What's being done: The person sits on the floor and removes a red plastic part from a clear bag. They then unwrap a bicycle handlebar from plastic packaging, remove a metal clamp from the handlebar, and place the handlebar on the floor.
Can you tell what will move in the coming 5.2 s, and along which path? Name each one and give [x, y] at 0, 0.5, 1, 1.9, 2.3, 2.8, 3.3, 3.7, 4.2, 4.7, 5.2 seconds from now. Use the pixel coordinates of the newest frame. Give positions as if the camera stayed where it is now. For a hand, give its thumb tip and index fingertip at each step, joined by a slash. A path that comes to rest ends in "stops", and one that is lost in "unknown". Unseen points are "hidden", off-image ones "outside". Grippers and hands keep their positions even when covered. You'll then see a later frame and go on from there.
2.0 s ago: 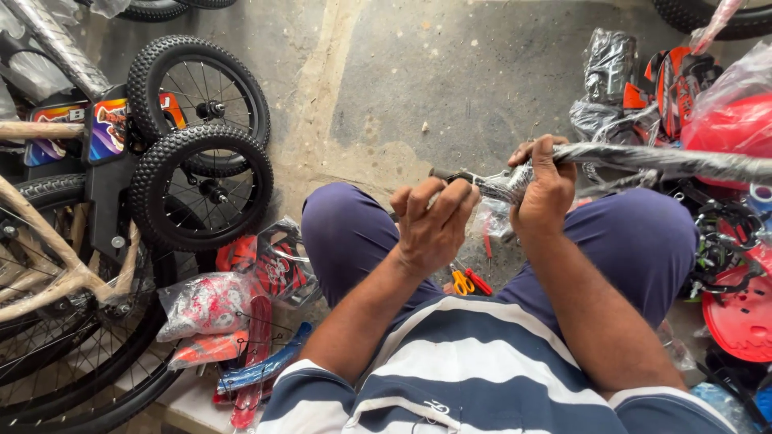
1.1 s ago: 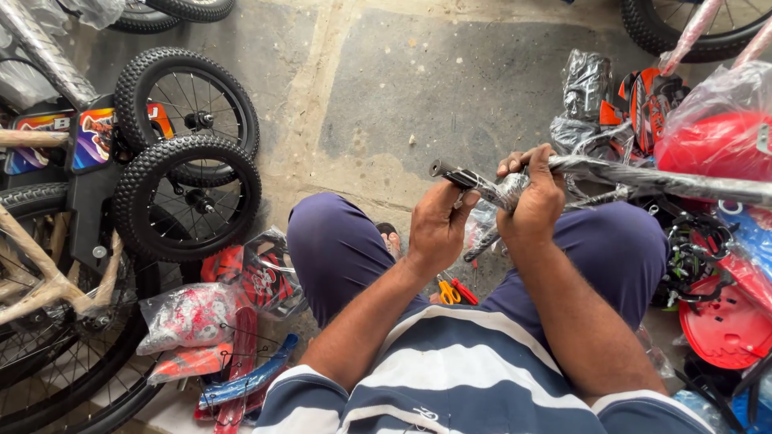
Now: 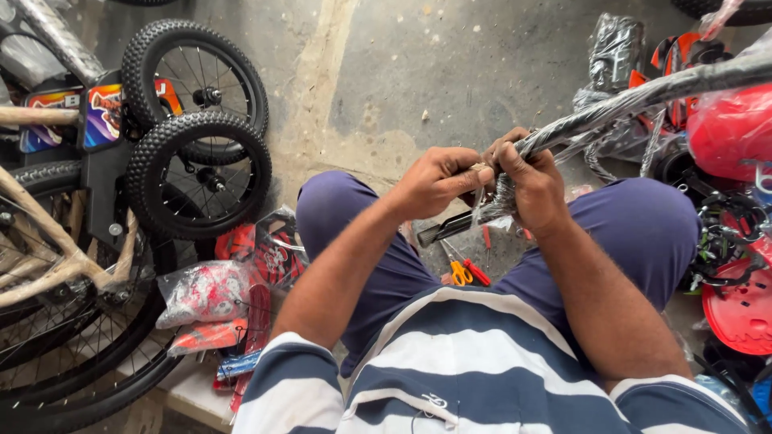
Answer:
black plastic-wrapped bicycle handlebar with stem: [567, 129] [576, 156] [598, 146] [604, 124] [576, 122] [506, 86] [557, 92] [565, 88] [569, 92] [558, 83] [566, 91]
left hand: [491, 172]/[486, 186] [492, 229]/[485, 228] [482, 182]/[493, 171] [444, 162]/[446, 142] [470, 215]/[454, 193] [473, 197]/[458, 191] [490, 212]/[480, 198] [495, 217]/[481, 207] [496, 219]/[482, 209] [496, 214]/[477, 208] [492, 214]/[480, 201]
right hand: [505, 146]/[499, 160] [530, 136]/[531, 140] [561, 125]/[549, 139] [567, 111]/[550, 124] [506, 128]/[495, 127] [505, 161]/[500, 148] [516, 161]/[527, 177] [517, 170]/[525, 170] [519, 166]/[532, 182] [525, 156]/[540, 176] [521, 175]/[525, 165]

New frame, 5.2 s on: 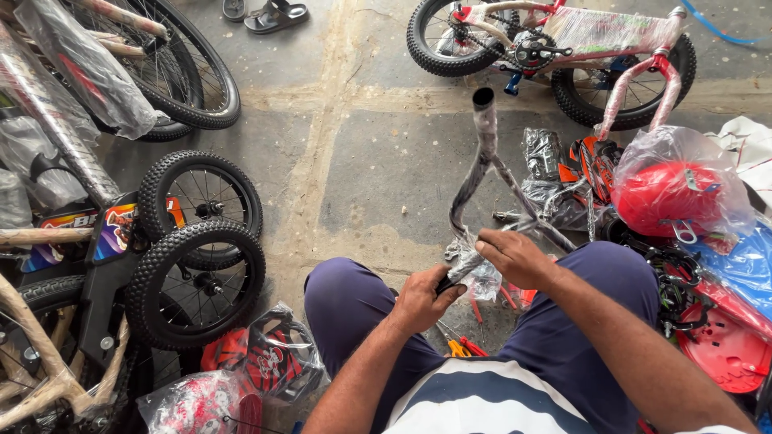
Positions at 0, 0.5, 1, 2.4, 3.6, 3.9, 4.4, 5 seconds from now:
black plastic-wrapped bicycle handlebar with stem: [497, 187] [493, 190] [458, 198] [453, 214] [430, 279] [441, 293] [441, 298] [442, 300]
left hand: [463, 288]/[452, 279] [465, 289]/[453, 275] [435, 263]/[438, 268] [341, 205]/[364, 193] [423, 234]/[419, 227] [444, 250]/[442, 235] [451, 262]/[450, 252] [455, 264]/[452, 256]
right hand: [479, 250]/[481, 244] [471, 240]/[481, 259] [518, 219]/[542, 194] [491, 229]/[494, 207] [445, 273]/[450, 256] [443, 240]/[440, 229] [447, 228]/[446, 227] [448, 239]/[449, 238]

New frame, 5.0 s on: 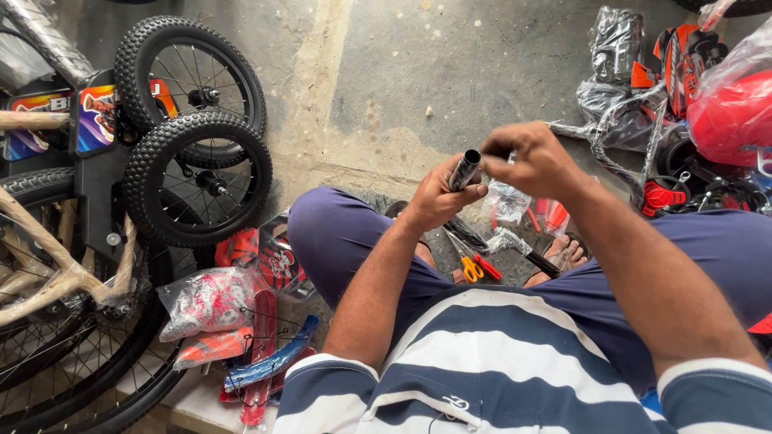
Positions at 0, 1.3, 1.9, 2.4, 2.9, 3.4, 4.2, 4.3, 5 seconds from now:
black plastic-wrapped bicycle handlebar with stem: [466, 229] [506, 195] [500, 201] [500, 198] [504, 195] [493, 213] [501, 215] [505, 211] [498, 214]
left hand: [487, 191]/[484, 179] [488, 144]/[487, 112] [467, 165]/[460, 178] [477, 185]/[443, 163] [454, 163]/[443, 182] [430, 180]/[415, 191] [469, 190]/[470, 191] [469, 189]/[478, 195] [427, 171]/[424, 166]
right hand: [483, 160]/[484, 158] [493, 180]/[503, 182] [474, 183]/[491, 189] [472, 186]/[488, 188] [460, 198]/[479, 198] [464, 214]/[481, 211] [474, 214]/[478, 202] [476, 204]/[481, 194] [463, 215]/[473, 209]

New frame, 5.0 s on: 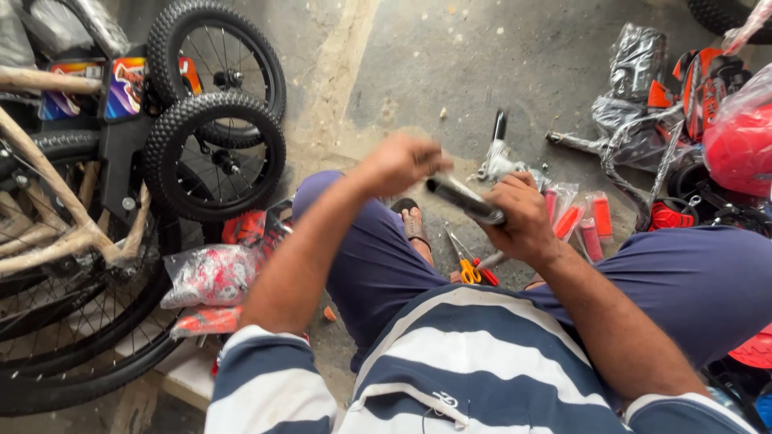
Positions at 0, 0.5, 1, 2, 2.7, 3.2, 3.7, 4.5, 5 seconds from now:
black plastic-wrapped bicycle handlebar with stem: [507, 217] [522, 217] [527, 204] [577, 196] [575, 160] [522, 207] [550, 208] [529, 221] [534, 201]
torn scrap of clear plastic wrap: hidden hidden hidden [520, 74] [542, 100] stops
left hand: [440, 170]/[438, 165] [516, 198]/[517, 180] [536, 205]/[527, 207] [468, 124]/[452, 80] [470, 205]/[453, 194] [505, 188]/[494, 150] [499, 183]/[493, 158] [456, 224]/[463, 213] [464, 154]/[462, 155]
right hand: [471, 215]/[481, 210] [498, 199]/[514, 172] [503, 186]/[514, 165] [587, 143]/[597, 139] [580, 160]/[708, 144] [486, 206]/[496, 202] [511, 203]/[519, 191] [501, 227]/[509, 219] [499, 201]/[516, 195]

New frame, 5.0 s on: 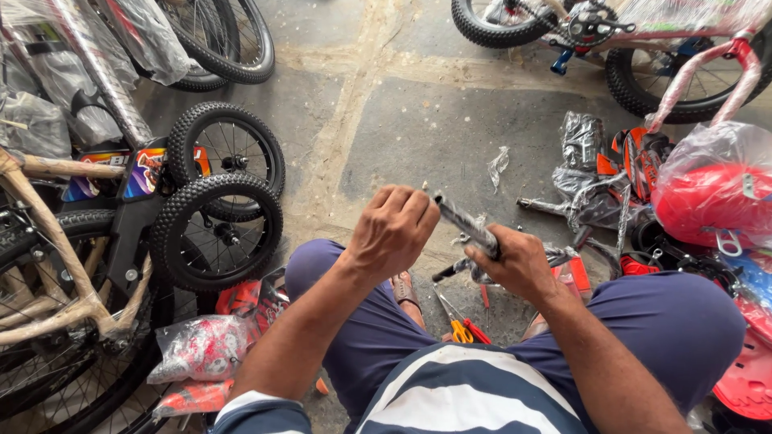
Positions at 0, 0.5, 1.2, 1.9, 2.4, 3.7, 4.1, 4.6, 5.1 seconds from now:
black plastic-wrapped bicycle handlebar with stem: [497, 250] [488, 239] [489, 239] [488, 257] [483, 264] [476, 237] [480, 239] [473, 249] [480, 252]
left hand: [427, 208]/[426, 209] [453, 217]/[440, 203] [430, 220]/[441, 217] [453, 241]/[472, 214] [476, 219]/[488, 225] [495, 203]/[493, 196] [465, 192]/[485, 180] [476, 210]/[486, 210] [459, 262]/[459, 266]
right hand: [466, 252]/[482, 245] [463, 235]/[479, 234] [475, 245]/[474, 233] [476, 247]/[474, 233] [474, 257]/[481, 250] [474, 220]/[474, 221] [465, 230]/[473, 241] [464, 231]/[474, 234] [460, 236]/[462, 223]

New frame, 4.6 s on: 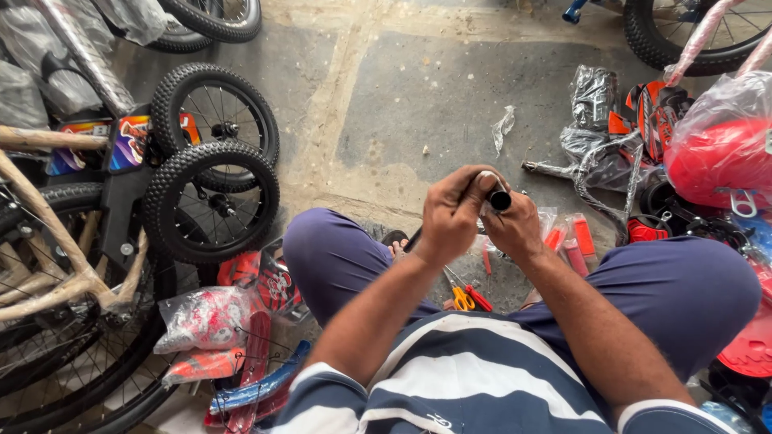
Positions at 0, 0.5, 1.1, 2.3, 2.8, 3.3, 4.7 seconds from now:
black plastic-wrapped bicycle handlebar with stem: [485, 219] [493, 223] [499, 194] [485, 215] [485, 230] [497, 219] [484, 220]
left hand: [490, 179]/[502, 179] [471, 235]/[470, 239] [472, 213]/[475, 205] [419, 177]/[420, 181] [477, 209]/[505, 193] [521, 216]/[521, 187] [484, 207]/[477, 196]
right hand: [475, 200]/[486, 203] [471, 205]/[474, 192] [478, 183]/[492, 170] [474, 210]/[469, 207] [481, 222]/[473, 207] [482, 222]/[475, 209] [461, 218]/[456, 224]

